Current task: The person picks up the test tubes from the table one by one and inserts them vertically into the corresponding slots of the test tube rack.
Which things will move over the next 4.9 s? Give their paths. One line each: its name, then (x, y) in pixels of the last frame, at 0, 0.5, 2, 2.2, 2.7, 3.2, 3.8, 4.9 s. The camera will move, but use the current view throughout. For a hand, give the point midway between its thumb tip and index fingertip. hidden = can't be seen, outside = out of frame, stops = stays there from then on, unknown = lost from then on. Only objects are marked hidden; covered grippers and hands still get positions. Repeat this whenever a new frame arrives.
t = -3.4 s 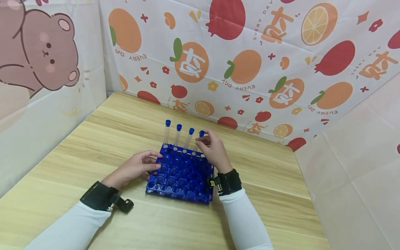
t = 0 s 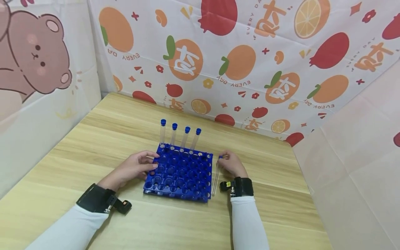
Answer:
clear test tube with blue cap: (217, 176) (227, 159) (227, 150) (226, 149) (224, 148) (224, 149) (221, 140) (205, 147)
right hand: (208, 159) (221, 143) (214, 146) (213, 147) (211, 150) (212, 150) (208, 138) (193, 146)

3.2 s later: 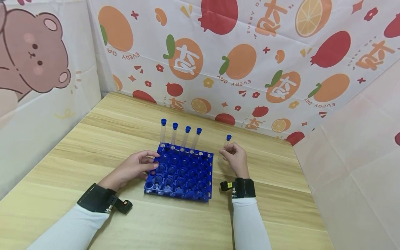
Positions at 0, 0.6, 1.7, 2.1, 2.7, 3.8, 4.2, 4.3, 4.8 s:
clear test tube with blue cap: (225, 149) (222, 140) (206, 147) stops
right hand: (212, 150) (209, 138) (193, 146) (191, 146) (190, 146) (205, 148) (208, 149) (208, 149) (206, 153)

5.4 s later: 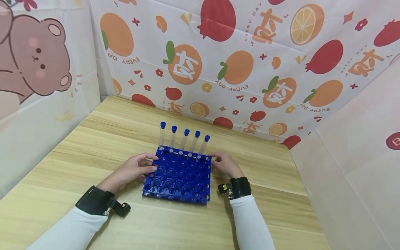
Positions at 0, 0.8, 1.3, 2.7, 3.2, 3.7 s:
clear test tube with blue cap: hidden (218, 178) (217, 176) (227, 145) (219, 146) hidden
right hand: (199, 159) (201, 167) (205, 162) (218, 137) (214, 139) unknown

